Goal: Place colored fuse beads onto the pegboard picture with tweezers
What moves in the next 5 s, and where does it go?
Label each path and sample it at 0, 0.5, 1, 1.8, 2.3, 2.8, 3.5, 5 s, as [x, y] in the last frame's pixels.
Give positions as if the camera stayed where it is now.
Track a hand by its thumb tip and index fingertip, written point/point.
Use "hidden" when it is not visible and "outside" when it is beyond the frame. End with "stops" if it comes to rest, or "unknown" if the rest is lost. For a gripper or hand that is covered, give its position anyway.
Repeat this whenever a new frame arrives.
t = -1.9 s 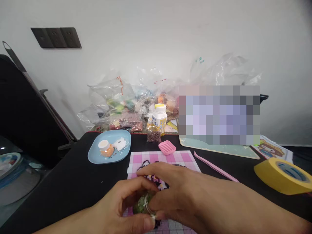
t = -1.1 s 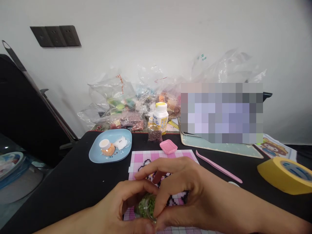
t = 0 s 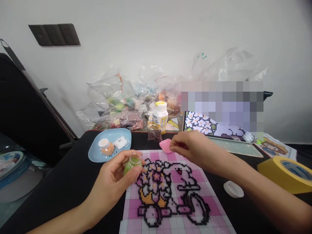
small clear jar of green beads: [133, 164] [133, 166] [134, 168] [134, 167] [134, 167] [134, 169] [137, 178] [134, 174]
left hand: [141, 165]/[141, 158] [142, 166]/[142, 160] [144, 166]/[144, 162] [143, 167]/[143, 160] [143, 168]/[143, 161] [143, 167]/[144, 160] [148, 181]/[149, 174] [146, 174]/[147, 168]
right hand: [172, 146]/[179, 154] [174, 155]/[172, 161] [170, 149]/[175, 160] [170, 159]/[169, 166] [169, 160]/[167, 166] [167, 159]/[166, 165] [166, 153]/[167, 158] [170, 158]/[166, 162]

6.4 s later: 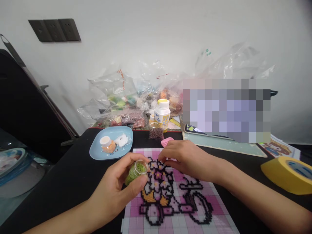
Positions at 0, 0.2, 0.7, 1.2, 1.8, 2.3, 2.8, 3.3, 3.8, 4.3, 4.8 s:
small clear jar of green beads: [136, 172] [137, 172] [134, 165] [130, 161] stops
pink tweezers: hidden hidden [217, 164] [189, 148] [188, 161] [188, 161] [188, 161] [185, 161] [183, 162] stops
left hand: [147, 173]/[149, 166] [147, 173]/[149, 166] [143, 165]/[145, 161] [137, 159]/[137, 155] [136, 159]/[138, 155] [138, 159]/[139, 156] stops
right hand: [164, 161]/[163, 166] [165, 154]/[163, 158] [221, 167]/[222, 168] [191, 149]/[186, 152] [189, 161]/[184, 160] [188, 162]/[183, 159] [187, 162]/[183, 159] [186, 162]/[181, 159] [184, 164]/[178, 160] stops

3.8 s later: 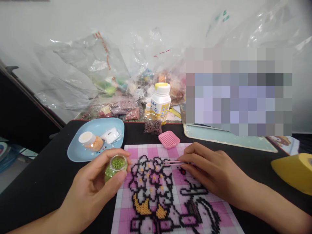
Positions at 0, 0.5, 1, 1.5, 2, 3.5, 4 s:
small clear jar of green beads: [116, 168] [116, 168] [116, 168] [116, 168] [116, 168] [131, 197] [131, 201]
pink tweezers: [184, 163] [184, 163] [184, 163] [184, 163] [184, 163] [169, 196] [168, 195]
left hand: [125, 167]/[130, 161] [126, 167]/[130, 161] [126, 167]/[130, 161] [124, 167]/[129, 160] [126, 167]/[129, 160] [146, 220]/[149, 187] [148, 228]/[150, 189]
right hand: [185, 165]/[178, 161] [185, 165]/[179, 161] [185, 165]/[179, 161] [184, 165]/[178, 161] [184, 166]/[177, 162] [184, 202]/[167, 189] [183, 204]/[166, 189]

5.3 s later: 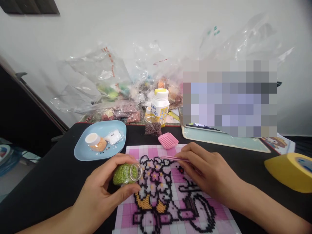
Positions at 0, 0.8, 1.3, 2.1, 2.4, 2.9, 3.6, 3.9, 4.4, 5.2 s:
small clear jar of green beads: [127, 174] [128, 175] [128, 175] [129, 176] [132, 184] [134, 188] [134, 188] [134, 187] [126, 169] [126, 169]
pink tweezers: [180, 159] [178, 160] [178, 160] [174, 169] [165, 185] [163, 186] [164, 186] [163, 186] [174, 162] [172, 164]
left hand: [135, 183]/[136, 166] [139, 185]/[139, 167] [139, 187]/[137, 167] [141, 188]/[138, 167] [148, 207]/[144, 176] [149, 210]/[146, 177] [150, 211]/[146, 178] [151, 211]/[147, 178] [138, 176]/[132, 159] [137, 177]/[132, 160]
right hand: [182, 161]/[176, 159] [180, 163]/[174, 159] [180, 163]/[173, 159] [184, 171]/[173, 165] [180, 189]/[164, 180] [178, 191]/[161, 181] [178, 193]/[161, 184] [177, 190]/[162, 183] [182, 166]/[171, 161] [178, 167]/[168, 163]

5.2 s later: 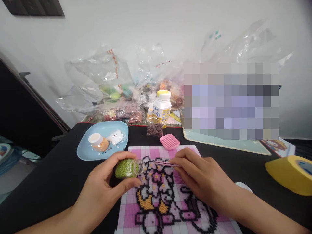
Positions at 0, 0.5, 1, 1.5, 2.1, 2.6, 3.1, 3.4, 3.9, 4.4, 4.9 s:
small clear jar of green beads: [129, 169] [127, 163] [124, 162] [123, 161] [125, 163] [128, 168] [130, 172] stops
pink tweezers: [174, 164] [174, 160] [166, 157] [163, 157] [163, 157] [157, 168] [156, 169] stops
left hand: [140, 176]/[135, 160] [136, 168]/[134, 152] [133, 163]/[133, 153] [130, 163]/[132, 153] [133, 165]/[132, 152] [138, 179]/[133, 156] [140, 183]/[135, 157] [140, 184]/[135, 157] stops
right hand: [180, 168]/[170, 163] [180, 162]/[171, 157] [172, 156]/[163, 157] [168, 157]/[159, 157] [167, 157]/[159, 156] [164, 171]/[156, 165] [164, 172]/[154, 167] [162, 173]/[154, 168] [162, 175]/[152, 168] [164, 176]/[153, 170] [165, 177]/[153, 171]

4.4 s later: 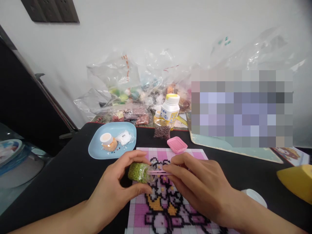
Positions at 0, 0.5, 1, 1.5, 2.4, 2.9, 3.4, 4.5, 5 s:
small clear jar of green beads: [140, 173] [141, 173] [140, 172] [141, 173] [141, 175] [134, 162] [133, 163] [135, 164] [139, 169]
pink tweezers: [166, 172] [166, 172] [167, 170] [167, 170] [166, 170] [172, 161] [166, 167] [174, 160] [166, 169]
left hand: [151, 185]/[146, 157] [151, 185]/[145, 156] [151, 183]/[144, 155] [151, 184]/[146, 154] [151, 187]/[145, 155] [142, 164]/[137, 149] [141, 165]/[136, 149] [143, 168]/[139, 150] [148, 177]/[144, 154]
right hand: [175, 177]/[164, 170] [176, 178]/[164, 171] [177, 174]/[168, 169] [176, 175]/[166, 168] [181, 175]/[167, 169] [175, 162]/[168, 159] [167, 168]/[162, 168] [176, 163]/[169, 158] [172, 172]/[163, 167]

